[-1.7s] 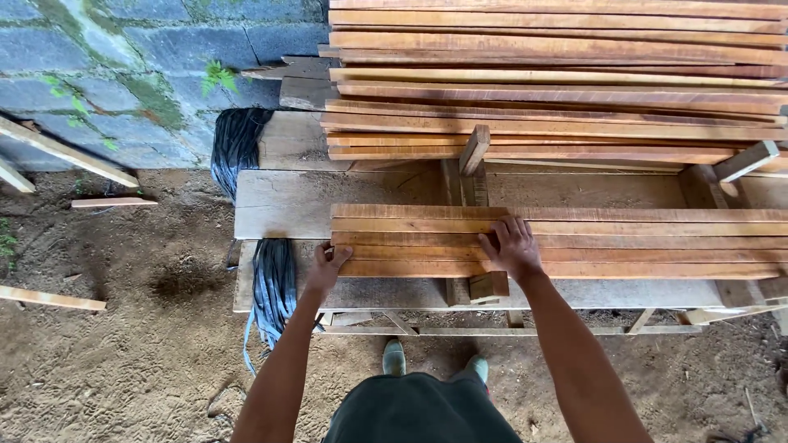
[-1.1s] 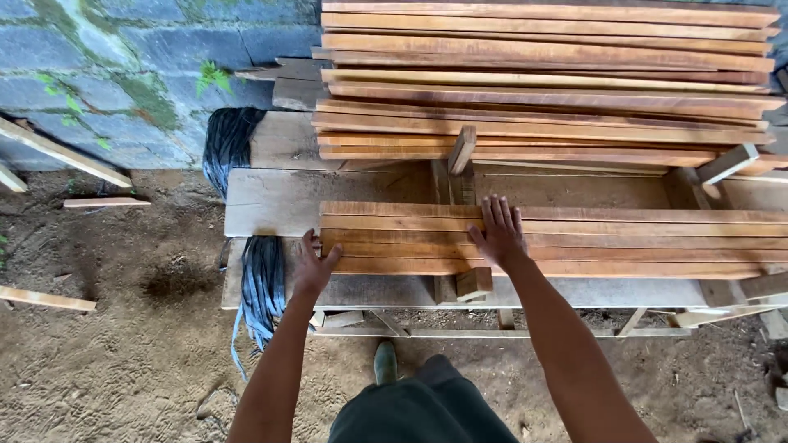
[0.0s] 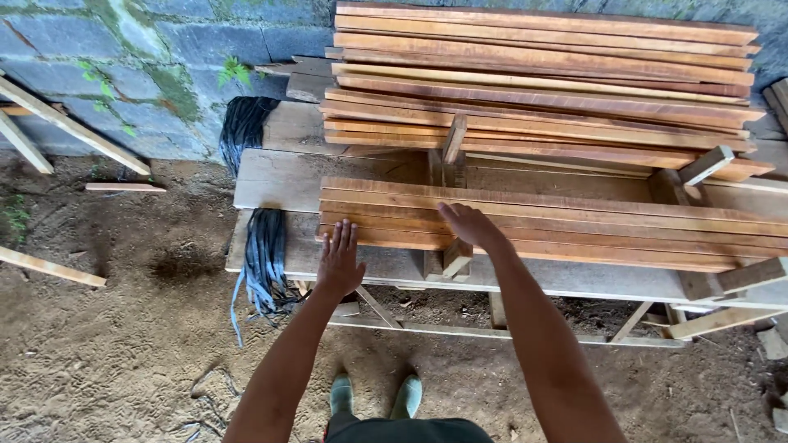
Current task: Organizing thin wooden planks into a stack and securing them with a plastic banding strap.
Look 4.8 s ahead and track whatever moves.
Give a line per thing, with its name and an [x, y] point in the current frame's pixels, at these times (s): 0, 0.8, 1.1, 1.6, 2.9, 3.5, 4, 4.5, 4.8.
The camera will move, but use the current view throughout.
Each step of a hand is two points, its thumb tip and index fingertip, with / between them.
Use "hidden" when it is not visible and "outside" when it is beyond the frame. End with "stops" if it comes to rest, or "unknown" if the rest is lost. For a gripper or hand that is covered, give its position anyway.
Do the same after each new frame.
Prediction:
dark blue plastic banding strap: hidden hidden hidden [278, 230] [422, 198] [450, 205] [439, 182] [439, 164] [467, 163]
left hand: [362, 267]/[353, 226] [303, 223]/[302, 220] [271, 236]/[272, 227] [275, 231]/[283, 225] [414, 241]/[418, 236] [440, 233]/[440, 227] [406, 170]/[421, 175] [397, 150]/[410, 155] [415, 148]/[426, 151]
right hand: [438, 210]/[445, 217] [443, 221]/[456, 220] [446, 217]/[454, 219] [443, 217]/[451, 221] [445, 209]/[446, 226] [458, 225]/[450, 239] [486, 206]/[485, 216] [553, 190]/[551, 188] [582, 192]/[581, 189]

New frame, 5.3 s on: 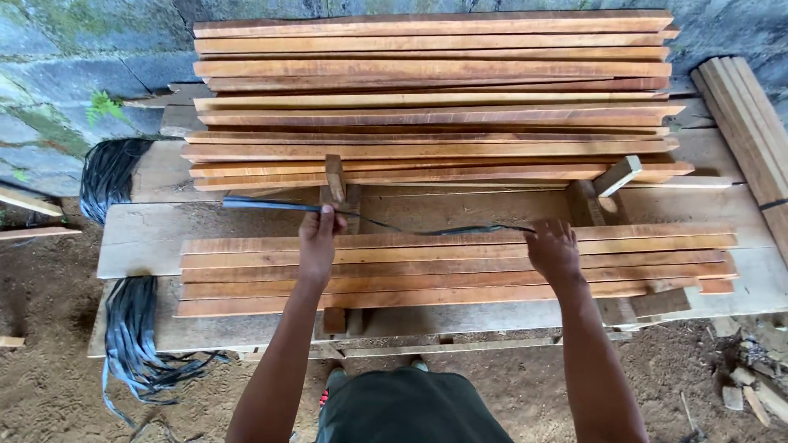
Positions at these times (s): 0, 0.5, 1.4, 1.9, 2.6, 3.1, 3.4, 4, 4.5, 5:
dark blue plastic banding strap: [384, 225] [432, 234] [493, 229] [491, 228] [491, 230] [492, 231] [492, 228] [493, 226] [499, 198] [490, 205]
left hand: [325, 209]/[337, 210] [414, 231]/[421, 235] [421, 266]/[409, 242] [414, 263]/[408, 243] [412, 262]/[408, 242] [412, 261]/[407, 242] [410, 261]/[406, 240] [409, 261]/[406, 240] [420, 303]/[428, 291] [410, 297]/[414, 288]
right hand: [523, 234]/[527, 227] [429, 242]/[426, 230] [450, 221]/[455, 221] [451, 220]/[454, 221] [449, 219]/[453, 221] [449, 219]/[454, 221] [450, 218]/[455, 220] [449, 217]/[454, 220] [434, 211]/[429, 216] [410, 227]/[416, 231]

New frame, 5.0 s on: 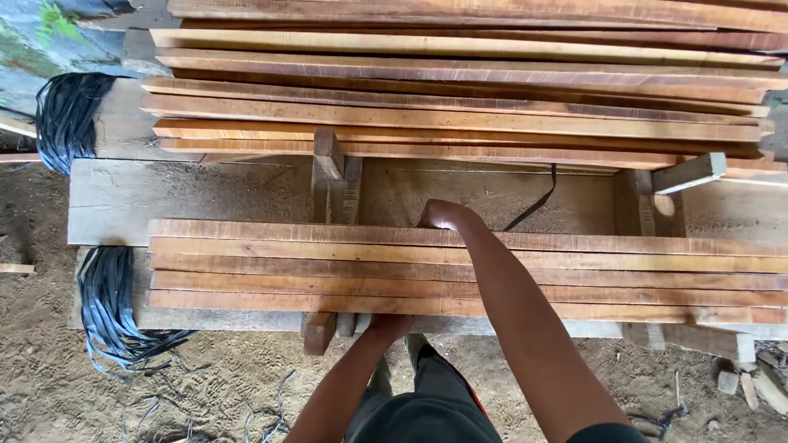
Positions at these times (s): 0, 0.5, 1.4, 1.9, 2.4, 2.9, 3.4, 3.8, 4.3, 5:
dark blue plastic banding strap: [523, 215] [516, 214] [437, 253] [447, 279] [399, 286] [392, 277] [386, 258] [391, 251] [382, 254] [380, 261]
left hand: [418, 321]/[423, 310] [413, 306]/[412, 300] [414, 326]/[424, 320] [406, 329]/[411, 322] [384, 287]/[391, 267] [392, 255]/[393, 244] [380, 242]/[377, 249] [386, 228]/[388, 231] stops
right hand: [424, 224]/[431, 229] [417, 229]/[425, 233] [432, 281]/[424, 273] [443, 268]/[429, 266] [411, 243]/[401, 233] [412, 232]/[406, 227] [409, 207]/[414, 233] [400, 216]/[403, 223] [402, 212]/[398, 209] [390, 221]/[392, 217]

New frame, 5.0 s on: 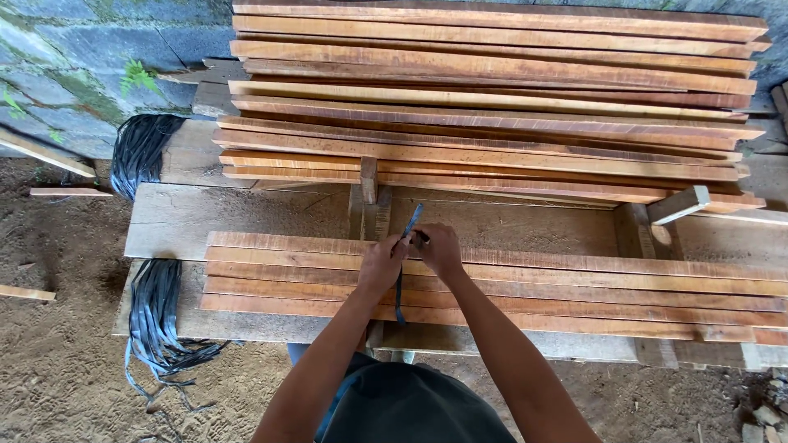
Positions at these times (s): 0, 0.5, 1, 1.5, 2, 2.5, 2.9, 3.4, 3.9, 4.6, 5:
dark blue plastic banding strap: [400, 271] [399, 267] [398, 267] [401, 273] [407, 270] [408, 269] [407, 273] [415, 277] [410, 279] [416, 272] [412, 273]
left hand: [405, 240]/[407, 242] [399, 234]/[402, 227] [396, 233]/[400, 231] [403, 242]/[408, 238] [406, 245]/[408, 243] [414, 246]/[409, 246] [416, 245]/[411, 251] [422, 256]/[428, 266] [416, 252]/[420, 268] [414, 248]/[417, 254] [413, 245]/[417, 254]
right hand: [410, 235]/[412, 232] [414, 231]/[411, 224] [416, 230]/[414, 224] [415, 232]/[413, 226] [420, 230]/[419, 224] [418, 242]/[420, 236] [422, 250]/[417, 243] [433, 245]/[431, 240] [426, 264]/[426, 254] [423, 257]/[427, 247] [420, 250]/[422, 243]

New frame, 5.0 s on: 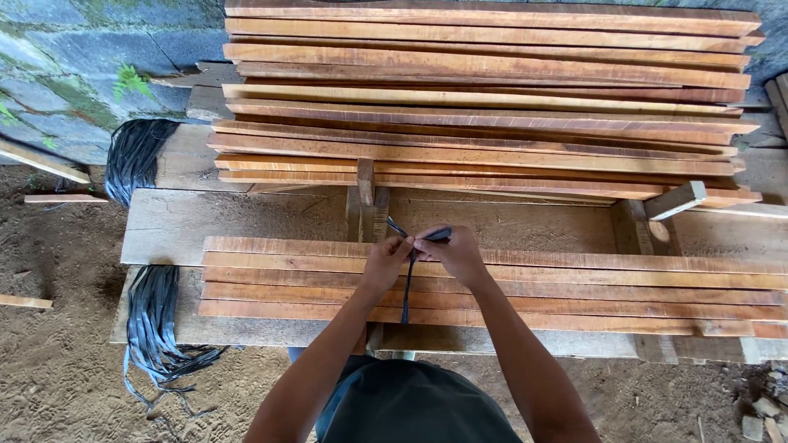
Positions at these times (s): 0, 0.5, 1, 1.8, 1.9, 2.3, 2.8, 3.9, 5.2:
left hand: [410, 241]/[415, 250] [404, 239]/[409, 247] [398, 243]/[398, 255] [401, 242]/[404, 247] [402, 243]/[403, 249] [409, 249]/[405, 254] [394, 243]/[397, 250] [400, 219]/[412, 229] [393, 231]/[402, 243]
right hand: [418, 245]/[420, 238] [414, 254]/[414, 243] [421, 223]/[420, 223] [410, 238]/[415, 235] [409, 234]/[417, 234] [411, 216]/[417, 227] [414, 242]/[409, 237] [417, 201]/[418, 209] [403, 210]/[404, 222]

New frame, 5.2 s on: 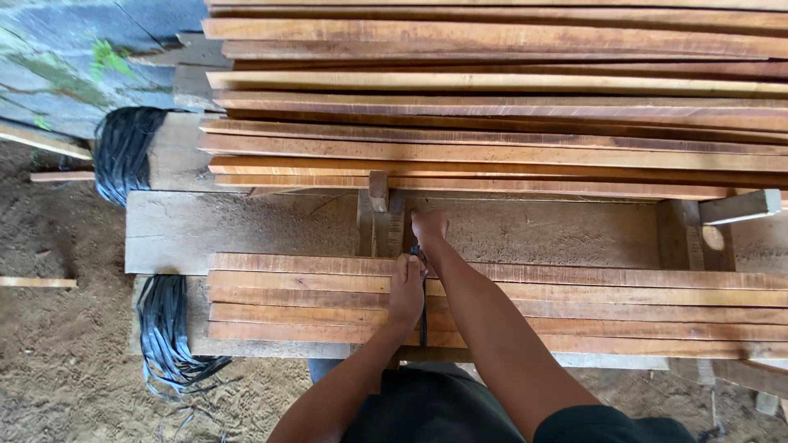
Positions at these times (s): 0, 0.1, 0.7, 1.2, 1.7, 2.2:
dark blue plastic banding strap: [424, 289] [423, 291] [426, 310] [427, 293] [428, 313] [426, 313]
left hand: [412, 254]/[422, 268] [420, 256]/[423, 269] [417, 274]/[421, 289] [417, 256]/[423, 274] [416, 277]/[418, 290] [413, 272]/[418, 288]
right hand: [420, 210]/[421, 224] [418, 211]/[423, 222] [425, 222]/[424, 240] [423, 211]/[425, 229] [428, 224]/[427, 241] [422, 224]/[421, 240]

